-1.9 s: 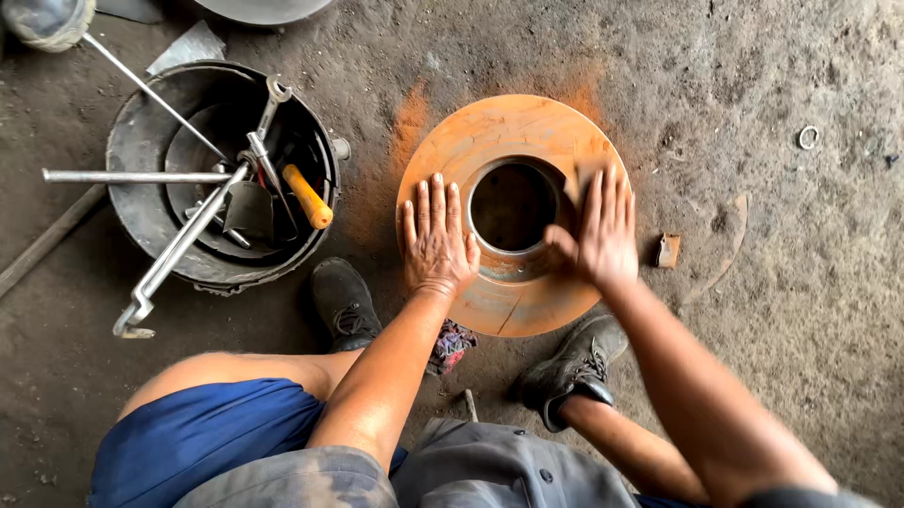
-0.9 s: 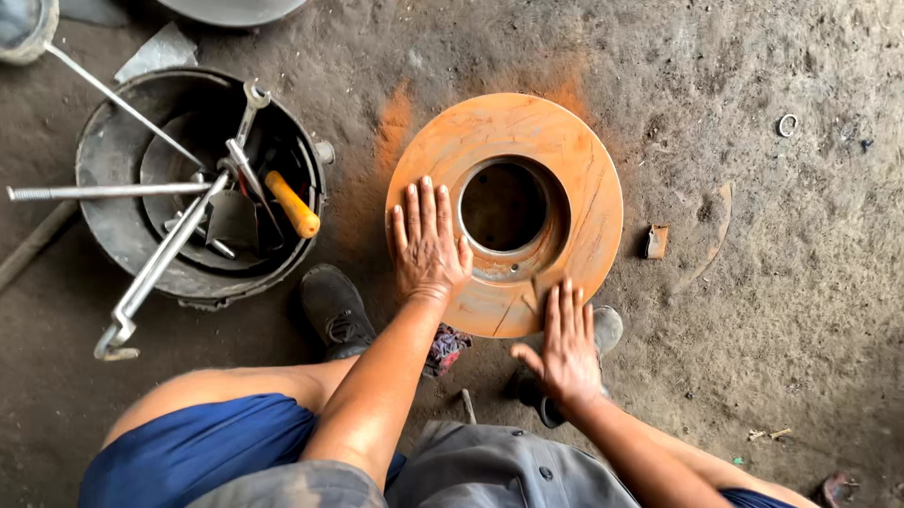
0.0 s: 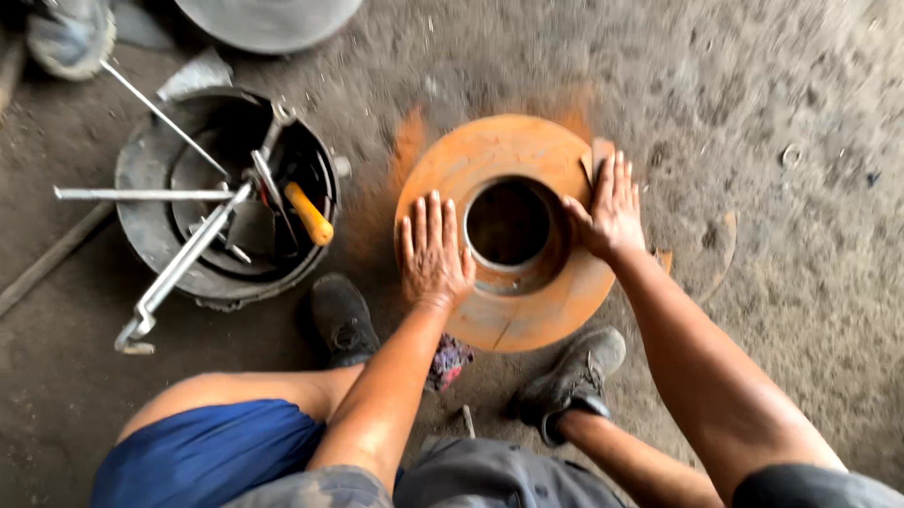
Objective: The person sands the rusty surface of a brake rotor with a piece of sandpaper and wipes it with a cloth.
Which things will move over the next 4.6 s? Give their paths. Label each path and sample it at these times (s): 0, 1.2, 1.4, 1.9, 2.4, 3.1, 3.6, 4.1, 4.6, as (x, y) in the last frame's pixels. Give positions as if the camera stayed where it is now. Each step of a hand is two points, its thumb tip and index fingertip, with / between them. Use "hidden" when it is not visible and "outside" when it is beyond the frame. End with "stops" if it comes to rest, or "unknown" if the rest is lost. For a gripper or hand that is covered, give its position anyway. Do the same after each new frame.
folded piece of sandpaper: (596, 159) (603, 181) (606, 182) (603, 189) (592, 253) (569, 172) (556, 265) (556, 281) (554, 199)
left hand: (467, 249)/(445, 197) (454, 185)/(475, 146) (457, 187)/(477, 139) (415, 226)/(377, 217) (437, 165)/(386, 126) (450, 219)/(407, 175) (449, 223)/(407, 180) (446, 227)/(405, 183) (444, 231)/(412, 185)
right hand: (564, 205)/(613, 162) (560, 219)/(620, 180) (562, 220)/(622, 184) (562, 227)/(624, 192) (540, 266)/(608, 256) (523, 219)/(581, 168) (521, 308)/(574, 254) (521, 328)/(570, 270) (515, 255)/(561, 192)

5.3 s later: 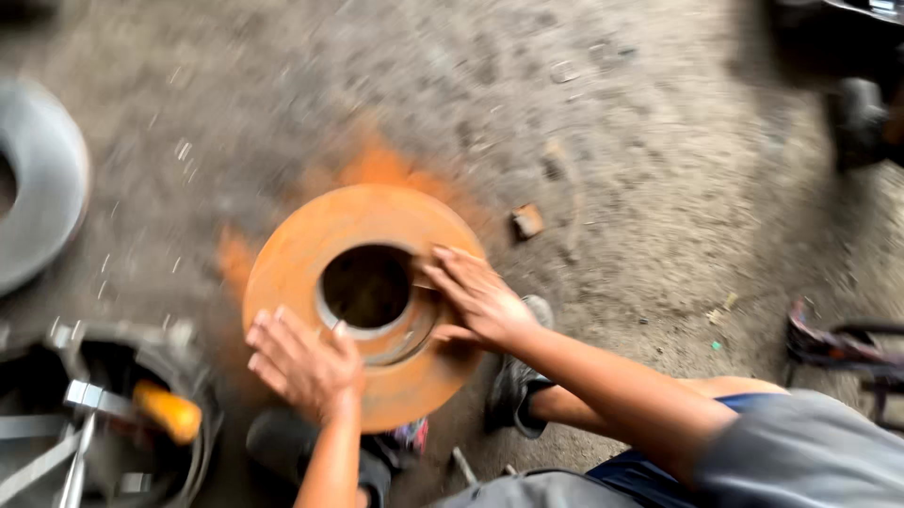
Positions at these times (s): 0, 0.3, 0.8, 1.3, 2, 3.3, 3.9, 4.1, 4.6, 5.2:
folded piece of sandpaper: (425, 270) (369, 218) (444, 263) (457, 255) (303, 206) (426, 365) stops
red and purple cloth rag: (405, 440) (405, 440) (405, 440) (405, 440) (405, 440) (381, 390) (377, 371) (367, 367) (337, 408) outside
left hand: (341, 325)/(278, 311) (331, 334)/(264, 325) (343, 328)/(279, 318) (354, 328)/(293, 316) (10, 459)/outside (398, 391)/(385, 378) (402, 409)/(385, 383) (397, 411)/(382, 391) (327, 388)/(315, 369) unknown
right hand: (439, 338)/(435, 265) (362, 286)/(363, 209) (441, 325)/(444, 249) (445, 317)/(455, 245) (311, 282)/(292, 213) (387, 375)/(372, 328) (446, 356)/(430, 314) (441, 343)/(428, 305) (420, 330)/(406, 287) (395, 272)/(386, 233)

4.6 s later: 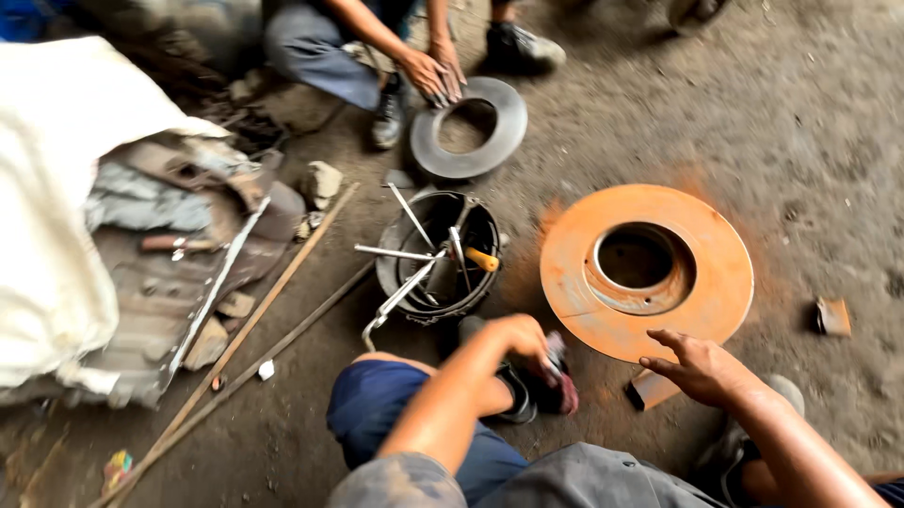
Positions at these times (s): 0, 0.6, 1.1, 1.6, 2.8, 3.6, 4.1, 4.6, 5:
red and purple cloth rag: (551, 373) (217, 280) (137, 482) hidden (698, 238) (625, 192) (738, 200) (579, 281) (668, 372)
left hand: (545, 368)/(544, 355) (178, 298)/(168, 285) (243, 450)/(238, 455) (509, 301)/(503, 294) (567, 248)/(558, 180) (618, 213)/(593, 180) (632, 345)/(611, 296) (644, 349)/(623, 294) (629, 341)/(620, 288)
right hand: (648, 361)/(654, 330) (653, 313)/(661, 289) (617, 273)/(623, 244) (578, 358)/(587, 329) (677, 217)/(646, 215) (625, 218)/(614, 222) (735, 204)/(751, 200) (587, 306)/(568, 292) (682, 387)/(666, 384)

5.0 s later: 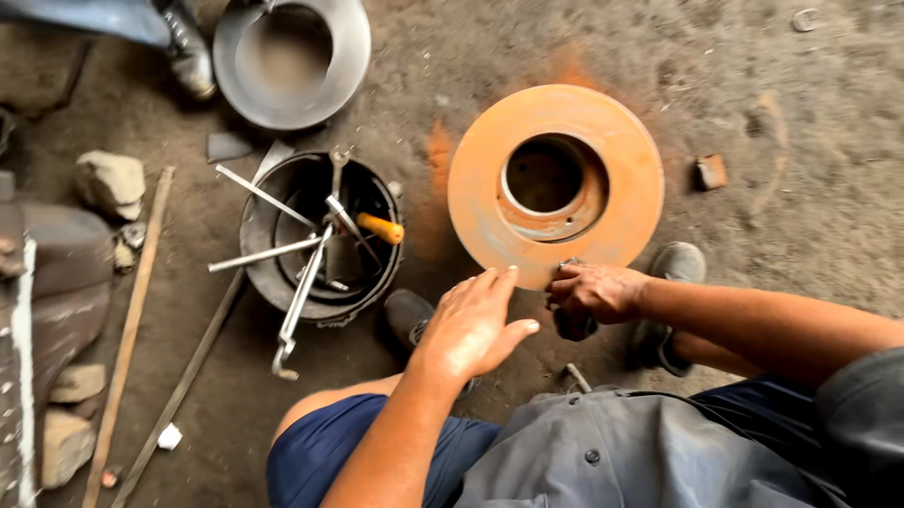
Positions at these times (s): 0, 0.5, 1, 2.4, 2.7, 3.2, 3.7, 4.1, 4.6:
red and purple cloth rag: (572, 308) (646, 129) (487, 131) (593, 207) (544, 299) (462, 183) (605, 240) (621, 161) (562, 276)
left hand: (533, 326)/(509, 265) (529, 325)/(503, 266) (535, 309)/(505, 257) (525, 326)/(498, 265) (534, 336)/(511, 289) (522, 337)/(489, 319) (508, 309)/(483, 299) (525, 301)/(498, 292) (524, 285)/(506, 260)
right hand: (587, 317)/(573, 318) (642, 142)/(631, 137) (520, 149)/(486, 126) (613, 209)/(611, 196) (541, 306)/(541, 300) (493, 197)/(477, 175) (607, 261)/(588, 241) (641, 155)/(640, 144) (576, 281)/(562, 266)

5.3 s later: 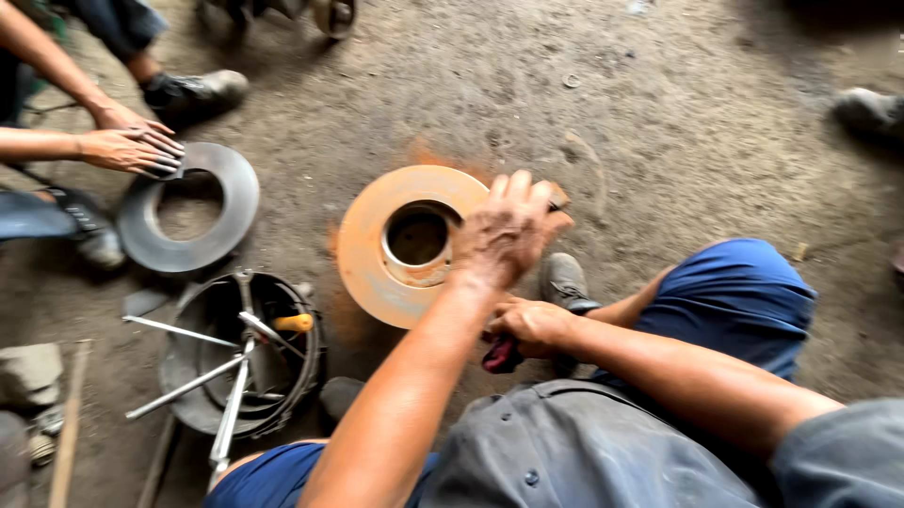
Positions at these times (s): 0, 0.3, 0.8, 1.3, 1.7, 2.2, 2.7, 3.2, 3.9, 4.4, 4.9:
red and purple cloth rag: (501, 353) (499, 348) (497, 335) (490, 344) (488, 345) (491, 341) (501, 334) (505, 336) (500, 332) stops
left hand: (563, 216)/(535, 210) (561, 230)/(523, 225) (393, 307)/(377, 301) (398, 327)/(380, 311) (400, 331)/(382, 312) (401, 342)/(381, 320) (398, 337)/(380, 321) (398, 337)/(378, 319) (393, 342)/(374, 322) (394, 346)/(373, 326) (395, 350)/(370, 361)
right hand: (518, 345)/(493, 336) (516, 343)/(500, 334) (514, 331)/(496, 324) (505, 337)/(482, 329) (505, 338)/(486, 331) (507, 334)/(489, 328) (519, 326)/(502, 319) (520, 327)/(502, 321) (517, 322)/(498, 315) stops

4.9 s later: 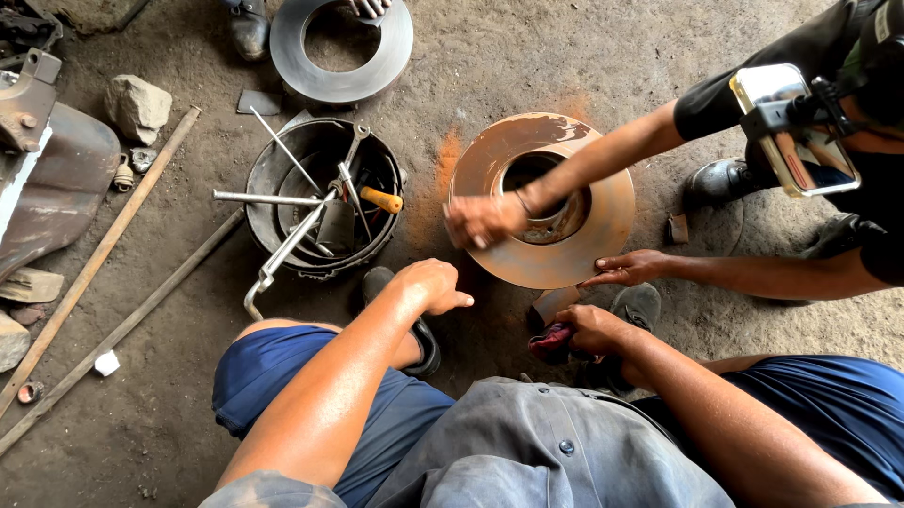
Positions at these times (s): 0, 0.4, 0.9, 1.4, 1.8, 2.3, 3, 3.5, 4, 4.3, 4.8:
red and purple cloth rag: (551, 341) (552, 347) (550, 352) (552, 352) (548, 358) (540, 359) (548, 359) (549, 367) (551, 363) (548, 365) (555, 308)
left hand: (470, 301)/(440, 296) (469, 293)/(439, 289) (469, 297)/(439, 294) (470, 297)/(437, 297) (465, 306)/(440, 302) (458, 305)/(440, 289) (467, 307)/(449, 293) (466, 317)/(446, 304) (468, 320)/(448, 307) (466, 322)/(445, 309) (473, 290)/(451, 262)
right hand: (575, 347)/(557, 327) (575, 351)/(561, 335) (574, 351)/(558, 334) (576, 353)/(560, 338) (570, 357)/(555, 346) (559, 365)/(547, 353) (571, 361)/(555, 353) (572, 364)/(555, 356) (567, 369)/(554, 357) (560, 378)/(550, 357) (567, 307)/(550, 295)

